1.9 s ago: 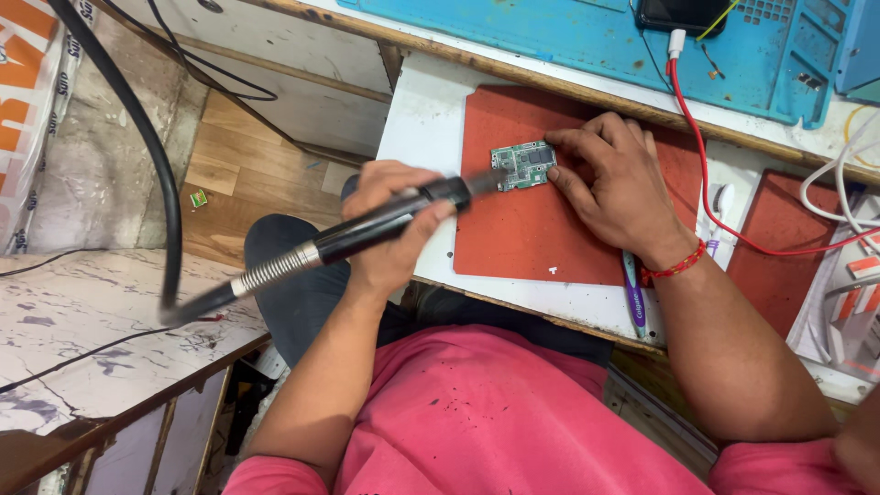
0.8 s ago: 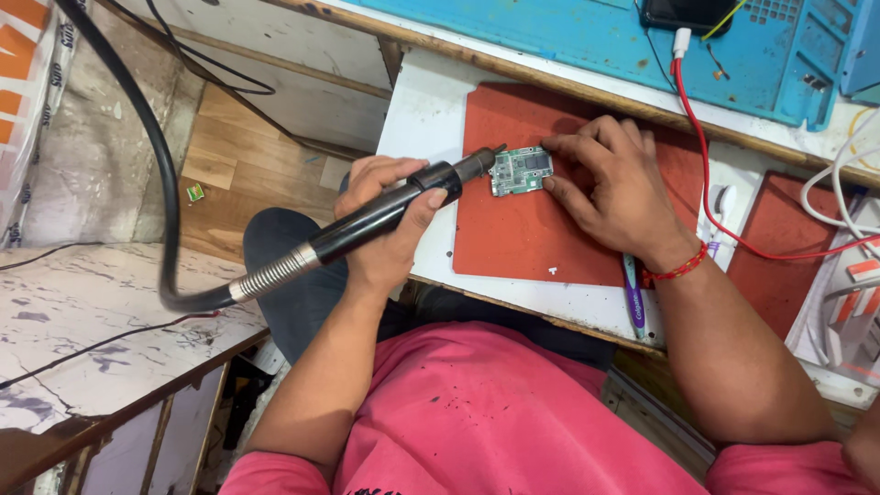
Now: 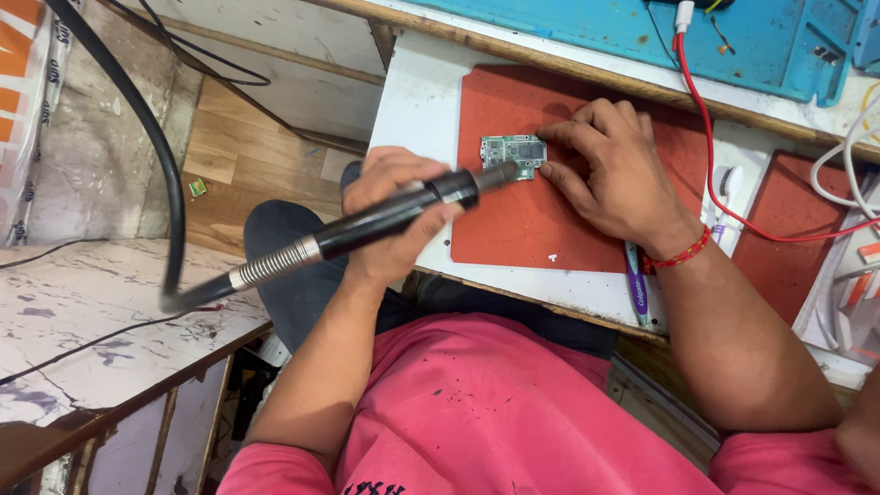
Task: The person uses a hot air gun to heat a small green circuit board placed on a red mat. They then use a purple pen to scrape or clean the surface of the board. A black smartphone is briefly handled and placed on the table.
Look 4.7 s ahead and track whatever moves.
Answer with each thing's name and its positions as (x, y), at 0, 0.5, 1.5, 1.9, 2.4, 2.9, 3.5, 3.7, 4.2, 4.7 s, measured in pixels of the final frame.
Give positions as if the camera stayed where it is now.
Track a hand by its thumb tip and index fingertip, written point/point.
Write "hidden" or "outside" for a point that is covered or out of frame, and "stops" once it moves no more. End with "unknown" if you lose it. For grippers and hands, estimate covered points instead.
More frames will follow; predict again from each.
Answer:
small green circuit board: (513, 155) (521, 145) (525, 147) (524, 149) (524, 149) (528, 145) (534, 151) (534, 155) (528, 154) (518, 159)
left hand: (460, 210)/(439, 178) (457, 212)/(432, 178) (465, 209)/(441, 180) (455, 203)/(433, 171) (462, 217)/(444, 179) (469, 212)/(447, 175) (464, 185)/(440, 157) (451, 175)/(426, 149) (448, 181)/(424, 157) (449, 174)/(424, 148)

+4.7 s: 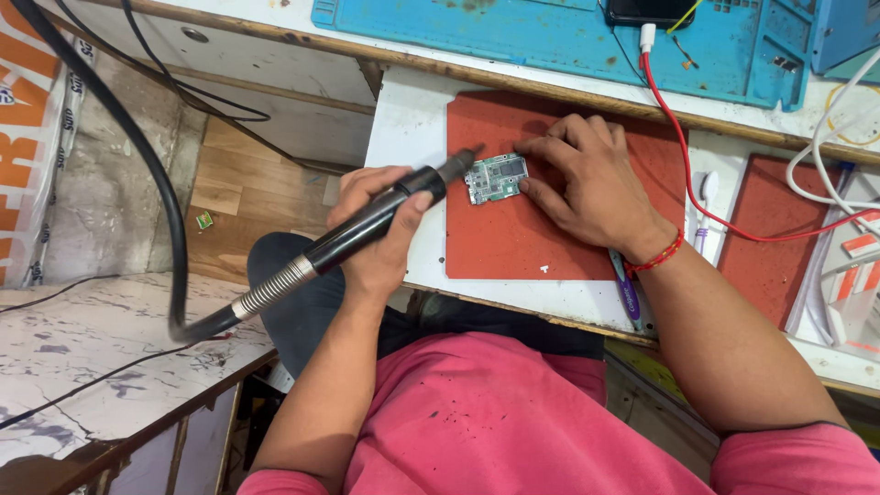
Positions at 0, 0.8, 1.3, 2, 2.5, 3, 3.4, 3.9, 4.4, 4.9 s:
black hot air gun: (357, 231) (368, 243) (376, 244) (372, 245) (373, 243) (376, 242) (368, 242) (340, 241) (360, 238) (375, 238)
small green circuit board: (496, 177) (501, 165) (495, 172) (494, 169) (494, 168) (494, 167) (494, 167) (503, 165) (506, 168) (514, 167)
left hand: (428, 196)/(404, 174) (448, 232)/(427, 199) (457, 243)/(438, 204) (456, 230)/(431, 199) (455, 229)/(429, 198) (458, 232)/(432, 195) (454, 233)/(430, 200) (424, 210)/(399, 187) (433, 213)/(415, 193) (445, 216)/(426, 194)
right hand: (525, 187)/(521, 149) (533, 175)/(526, 142) (529, 180)/(520, 145) (527, 177)/(519, 145) (527, 178)/(519, 145) (526, 177)/(518, 146) (527, 177)/(520, 145) (535, 171)/(524, 138) (527, 192)/(516, 144) (536, 188)/(524, 141)

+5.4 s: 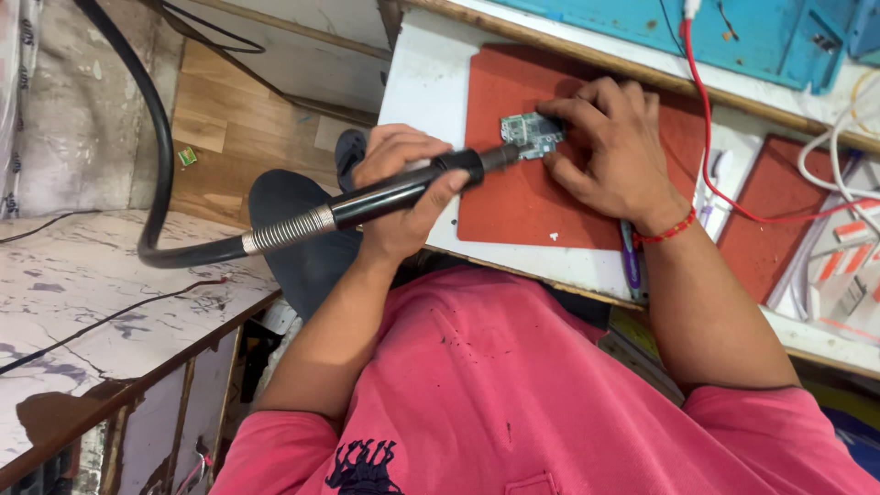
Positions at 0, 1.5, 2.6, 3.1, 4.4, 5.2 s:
black hot air gun: (386, 197) (387, 192) (366, 195) (363, 185) (382, 197) (376, 199)
left hand: (460, 169)/(438, 149) (470, 177)/(450, 152) (445, 166)/(418, 142) (448, 157)/(424, 134) (464, 178)/(444, 149) (457, 166)/(430, 142)
right hand: (553, 158)/(548, 110) (556, 162)/(550, 113) (556, 140)/(550, 110) (556, 139)/(552, 105) (554, 138)/(548, 102) (564, 134)/(557, 100)

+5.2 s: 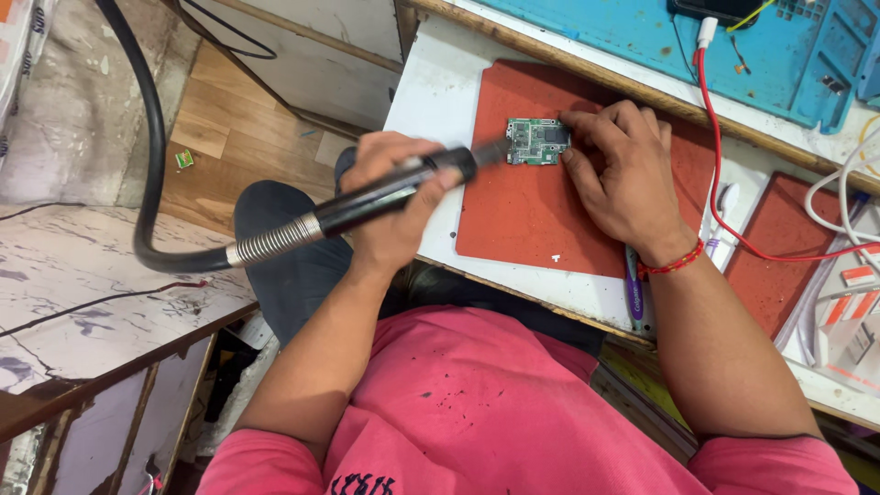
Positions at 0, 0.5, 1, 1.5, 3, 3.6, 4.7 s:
small green circuit board: (538, 140) (530, 156) (525, 170) (524, 151) (547, 148) (549, 159) (538, 161)
left hand: (457, 175)/(431, 149) (456, 185)/(439, 158) (473, 192)/(455, 166) (476, 191)/(454, 159) (471, 193)/(452, 164) (475, 193)/(454, 163) (465, 186)/(443, 158)
right hand: (567, 153)/(562, 119) (563, 167)/(555, 133) (559, 179)/(552, 145) (553, 173)/(557, 138) (568, 177)/(552, 125) (570, 183)/(556, 133) (573, 173)/(565, 132)

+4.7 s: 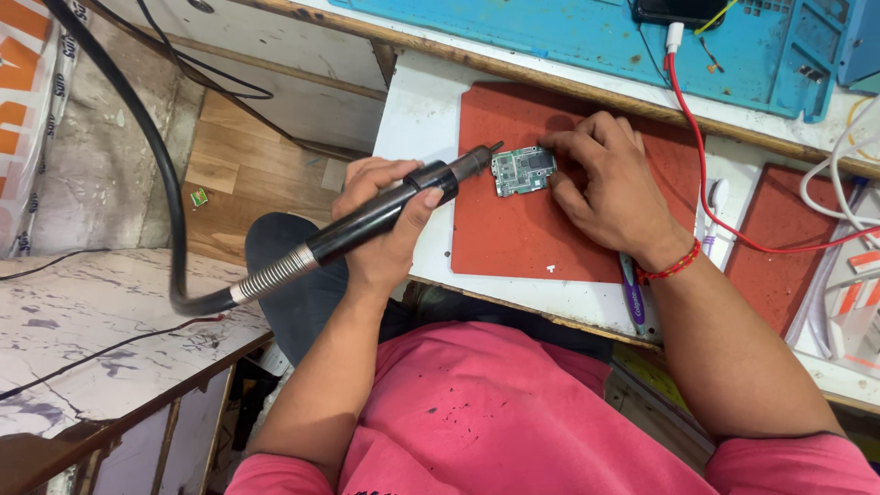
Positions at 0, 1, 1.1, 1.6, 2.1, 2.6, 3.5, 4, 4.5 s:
right hand: (559, 180)/(547, 141) (547, 178)/(542, 145) (552, 175)/(549, 139) (556, 167)/(553, 134) (540, 185)/(530, 132) stops

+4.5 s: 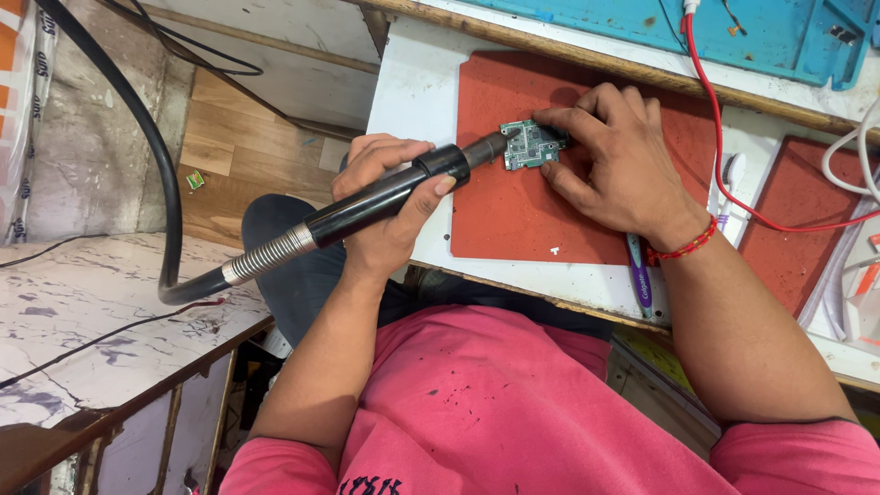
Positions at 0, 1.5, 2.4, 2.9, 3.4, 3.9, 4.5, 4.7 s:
black hot air gun: (366, 206) (365, 210) (366, 211) (359, 208) (361, 206) (377, 218) (423, 142) outside
small green circuit board: (532, 143) (532, 143) (537, 139) (534, 139) (534, 145) (555, 168) stops
left hand: (453, 182)/(429, 158) (458, 187)/(429, 159) (454, 187)/(426, 158) (451, 187)/(425, 158) (455, 189)/(428, 157) (474, 208)/(444, 171) (357, 168)/(372, 136) outside
right hand: (550, 171)/(540, 119) (549, 171)/(539, 119) (553, 168)/(548, 115) (551, 170)/(542, 116) (550, 174)/(542, 121) (518, 195)/(519, 122) (565, 182)/(618, 110) (607, 175)/(688, 102)

